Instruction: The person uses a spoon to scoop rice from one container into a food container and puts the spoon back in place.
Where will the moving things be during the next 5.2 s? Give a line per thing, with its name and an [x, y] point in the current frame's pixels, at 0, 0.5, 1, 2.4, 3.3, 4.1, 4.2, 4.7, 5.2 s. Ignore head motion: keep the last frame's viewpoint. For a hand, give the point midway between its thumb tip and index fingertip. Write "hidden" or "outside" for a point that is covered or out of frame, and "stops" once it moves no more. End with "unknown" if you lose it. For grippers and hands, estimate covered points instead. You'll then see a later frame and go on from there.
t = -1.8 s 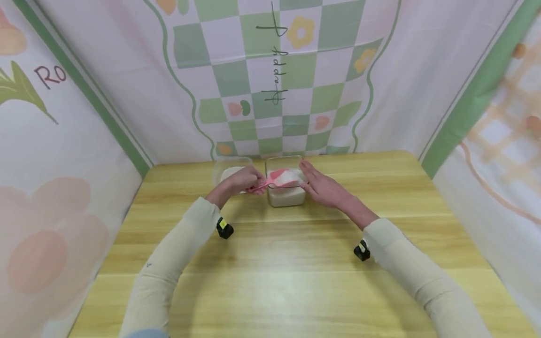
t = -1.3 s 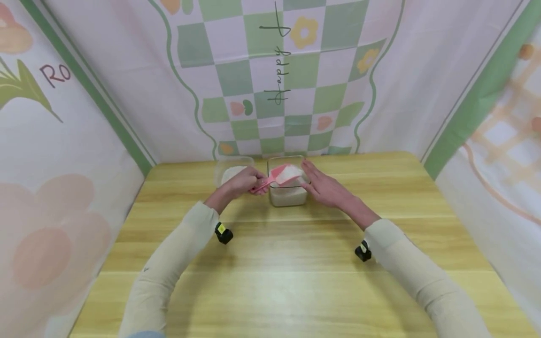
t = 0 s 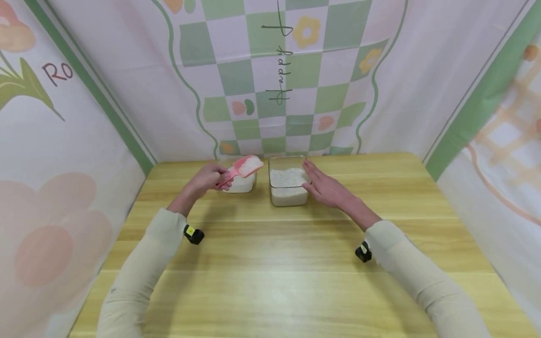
pink plastic scoop: [242, 169] [229, 171] [228, 175] [219, 177] [212, 176] [210, 173] [210, 171] [211, 168] [214, 165]
left hand: [241, 176] [231, 179] [228, 182] [218, 183] [211, 182] [207, 181] [207, 181] [211, 179] [214, 179]

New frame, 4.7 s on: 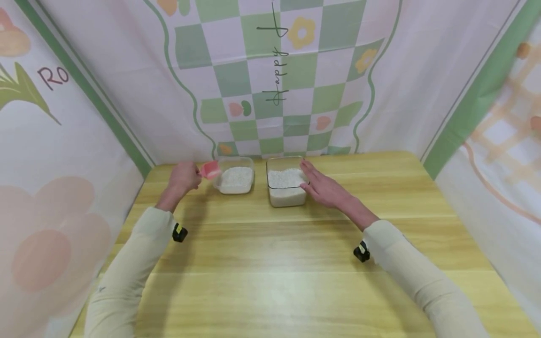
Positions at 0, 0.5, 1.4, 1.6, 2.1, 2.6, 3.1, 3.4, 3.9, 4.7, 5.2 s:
pink plastic scoop: [209, 170] [212, 166] [237, 163] [246, 161] [267, 163] [280, 170] [284, 176] [287, 176] [286, 179] [279, 178] [277, 176]
left hand: [209, 181] [212, 180] [236, 174] [244, 170] [261, 171] [277, 170] [288, 177] [289, 174] [285, 176] [278, 181] [273, 180]

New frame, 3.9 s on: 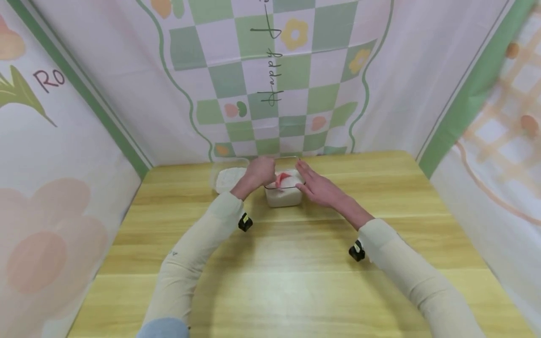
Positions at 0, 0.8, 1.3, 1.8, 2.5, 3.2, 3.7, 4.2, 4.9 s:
pink plastic scoop: [281, 178] [275, 178] [273, 176] [268, 174] [255, 171] [232, 172] [222, 174] stops
left hand: [280, 176] [274, 181] [269, 180] [262, 179] [249, 178] [229, 179] [219, 181] stops

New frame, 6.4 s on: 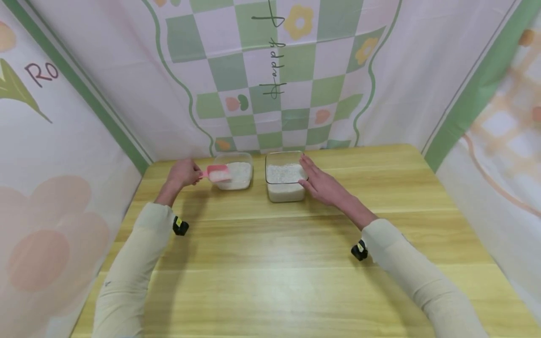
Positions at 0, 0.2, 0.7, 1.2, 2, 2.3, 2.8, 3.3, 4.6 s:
pink plastic scoop: [216, 173] [214, 173] [210, 171] [208, 171] [223, 162] [240, 158] [268, 161] [283, 167] [284, 173]
left hand: [212, 177] [210, 177] [206, 175] [201, 176] [220, 165] [238, 163] [263, 165] [280, 165] [279, 171]

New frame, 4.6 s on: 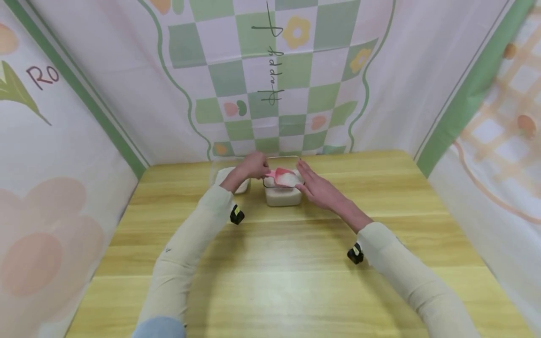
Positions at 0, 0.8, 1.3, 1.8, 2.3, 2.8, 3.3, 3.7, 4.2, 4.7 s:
pink plastic scoop: [281, 177] [272, 173] [266, 169] [251, 168] [233, 171] [221, 175] stops
left hand: [276, 175] [267, 177] [261, 178] [248, 178] [231, 180] [220, 181] [221, 181] stops

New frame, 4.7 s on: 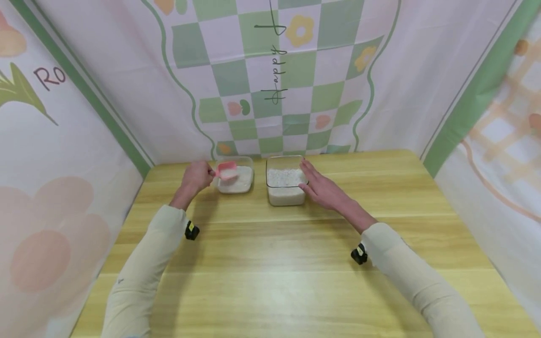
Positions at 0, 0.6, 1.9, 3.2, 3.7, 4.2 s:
pink plastic scoop: [226, 171] [223, 171] [255, 162] [285, 178] stops
left hand: [225, 177] [221, 176] [253, 168] [293, 178] [283, 178] [282, 179]

